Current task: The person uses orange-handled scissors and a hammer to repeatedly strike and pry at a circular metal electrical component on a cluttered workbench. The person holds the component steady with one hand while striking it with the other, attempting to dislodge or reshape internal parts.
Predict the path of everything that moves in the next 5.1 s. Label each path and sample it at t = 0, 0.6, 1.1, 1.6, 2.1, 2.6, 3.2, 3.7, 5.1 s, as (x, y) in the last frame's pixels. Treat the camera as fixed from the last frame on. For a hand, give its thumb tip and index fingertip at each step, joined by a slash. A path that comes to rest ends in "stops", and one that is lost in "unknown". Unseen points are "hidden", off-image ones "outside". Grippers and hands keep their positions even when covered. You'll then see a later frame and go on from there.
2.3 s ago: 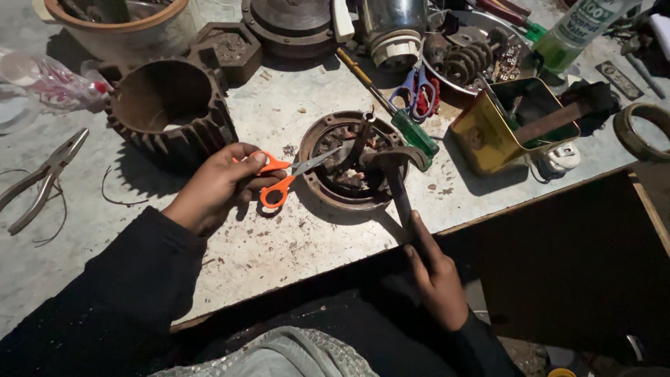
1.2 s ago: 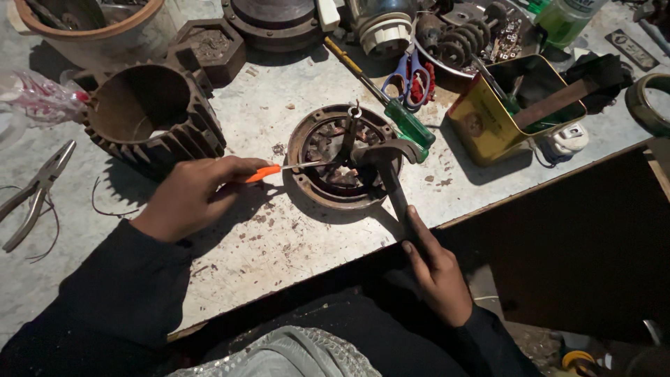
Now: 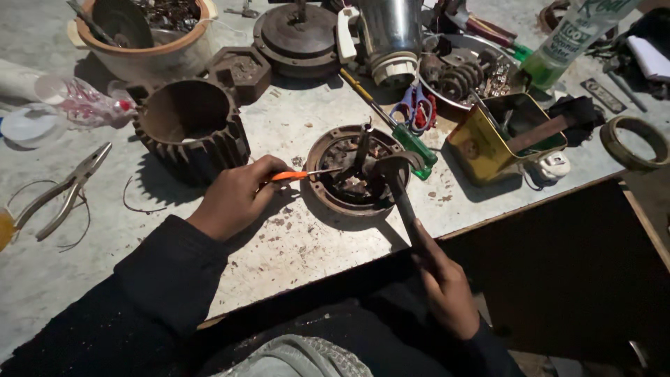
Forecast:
orange-handled scissors: (301, 175) (305, 170) (301, 172) (297, 176) (300, 177) (298, 177) (294, 180) (290, 174) (288, 176)
claw hammer: (405, 207) (415, 206) (400, 207) (378, 204) (385, 202) (417, 214) (384, 205) (380, 203) (407, 213)
left hand: (275, 184)/(283, 165) (286, 178)/(283, 165) (285, 179)/(283, 164) (283, 182)/(278, 170) (281, 183)/(275, 174) (278, 170)/(279, 168) (273, 189)/(273, 178) (271, 178)/(266, 172) (270, 177)/(264, 168)
right hand: (427, 271)/(420, 223) (434, 255)/(430, 224) (419, 271)/(422, 226) (399, 261)/(391, 211) (405, 258)/(402, 213) (432, 268)/(436, 229) (408, 261)/(404, 215) (400, 258)/(399, 216) (425, 264)/(425, 225)

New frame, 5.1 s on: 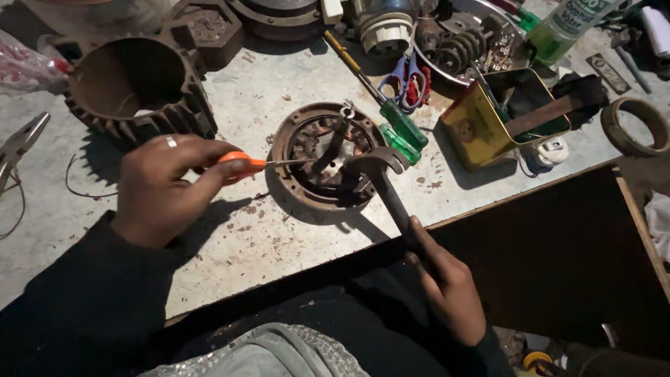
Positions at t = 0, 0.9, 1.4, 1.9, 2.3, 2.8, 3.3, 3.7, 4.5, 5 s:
orange-handled scissors: (260, 164) (252, 166) (254, 173) (260, 188) (238, 171) (259, 174) (246, 182) (254, 177) (236, 166) (238, 170)
left hand: (238, 167)/(232, 155) (224, 160)/(216, 152) (242, 184)/(226, 176) (246, 201)/(240, 204) (225, 194)/(221, 172) (260, 193)/(224, 192) (240, 193)/(216, 178) (252, 196)/(239, 165) (220, 191)/(237, 151) (223, 187)/(237, 156)

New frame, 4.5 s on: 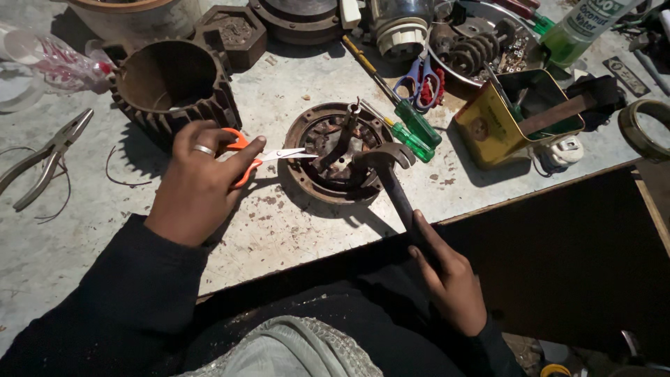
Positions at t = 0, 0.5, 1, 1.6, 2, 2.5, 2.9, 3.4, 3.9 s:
orange-handled scissors: (259, 157) (260, 160) (272, 162) (266, 166) (245, 162) (259, 172) (266, 166) (263, 183) (277, 176)
claw hammer: (399, 201) (400, 202) (398, 203) (397, 205) (399, 203) (401, 205) (421, 195) stops
left hand: (243, 180)/(260, 142) (246, 175)/(260, 147) (257, 175)/(269, 141) (271, 178)/(262, 156) (228, 170)/(226, 155) (221, 185)/(230, 166) (245, 187)/(238, 163) (251, 194)/(236, 169) (265, 187)/(249, 163)
right hand: (412, 254)/(419, 213) (413, 255)/(419, 214) (412, 258)/(417, 216) (410, 256)/(415, 216) (412, 257)/(418, 216) (417, 256)/(421, 219) (434, 251)/(435, 208) (426, 253)/(433, 211) (432, 259)/(433, 211)

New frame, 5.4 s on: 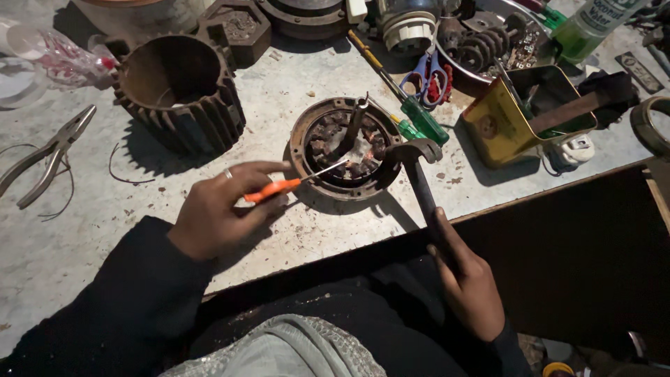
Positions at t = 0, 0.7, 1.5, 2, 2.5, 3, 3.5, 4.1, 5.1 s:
orange-handled scissors: (296, 182) (305, 194) (278, 164) (269, 148) (268, 143) (291, 135) (279, 159) (302, 172) (317, 182)
claw hammer: (425, 199) (424, 198) (409, 211) (403, 207) (401, 200) (393, 206) (420, 189) (428, 184) (392, 155)
round metal motor part with central shaft: (345, 149) (346, 150) (344, 146) (344, 145) (342, 142) (352, 136) stops
left hand: (284, 205)/(276, 188) (288, 219)/(286, 215) (257, 167)/(250, 163) (250, 153)/(246, 140) (247, 150)/(247, 139) (266, 134)/(263, 125) (255, 166)/(249, 156) (266, 170)/(266, 166) (293, 202)/(286, 198)
right hand: (437, 256)/(438, 210) (436, 258)/(438, 209) (427, 272)/(427, 225) (424, 268)/(426, 220) (417, 262)/(421, 212) (412, 259)/(413, 217) (433, 248)/(441, 207) (438, 240)/(446, 199) (404, 211)/(407, 165)

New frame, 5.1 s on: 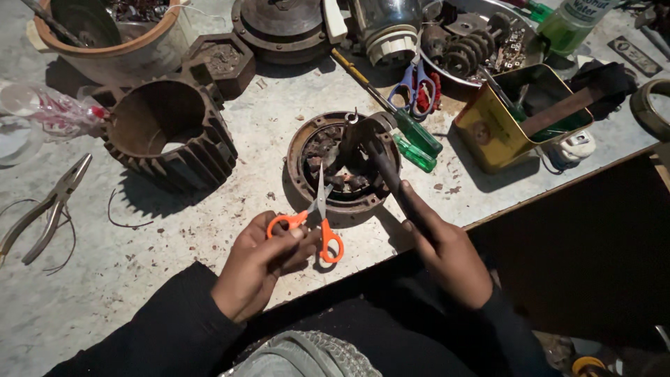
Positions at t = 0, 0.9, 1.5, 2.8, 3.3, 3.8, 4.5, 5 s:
orange-handled scissors: (316, 209) (319, 208) (307, 201) (315, 212) (316, 211) (311, 211) (276, 217) (277, 224)
claw hammer: (389, 175) (388, 176) (387, 176) (387, 179) (384, 179) (385, 181) (380, 193) (377, 194)
round metal motor part with central shaft: (343, 163) (357, 170) (393, 183) stops
left hand: (294, 233)/(287, 228) (282, 209)/(287, 196) (281, 194)/(284, 190) (298, 236)/(292, 202) (311, 233)/(308, 214) (314, 217)/(307, 199) (267, 229)/(259, 212) (250, 220)/(259, 227)
right hand: (408, 230)/(406, 183) (412, 235)/(406, 182) (403, 238)/(405, 186) (406, 242)/(404, 185) (405, 244)/(403, 187) (402, 249)/(403, 189) (405, 257)/(399, 199) (403, 254)/(394, 198)

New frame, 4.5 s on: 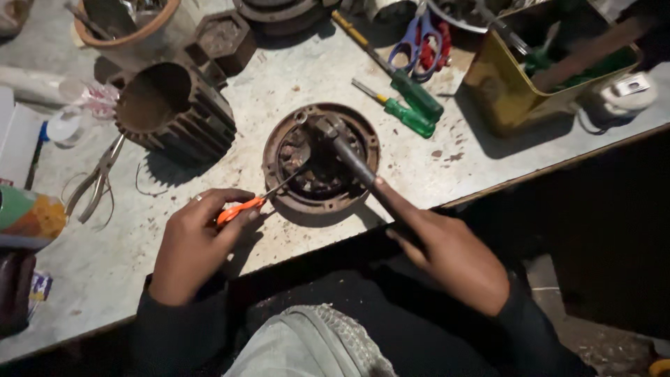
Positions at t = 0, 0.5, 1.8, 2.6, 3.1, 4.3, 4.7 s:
orange-handled scissors: (261, 200) (269, 206) (272, 211) (279, 213) (277, 217) (281, 225) (245, 196)
left hand: (250, 212)/(244, 196) (239, 203)/(255, 209) (239, 219)/(252, 211) (242, 221)/(252, 205) (260, 236)/(265, 194) (268, 242)/(275, 221) (230, 198)/(225, 194)
right hand: (392, 241)/(381, 178) (387, 237)/(375, 178) (381, 235)/(372, 178) (380, 237)/(370, 181) (381, 237)/(372, 179) (376, 235)/(373, 182) (382, 243)/(376, 186)

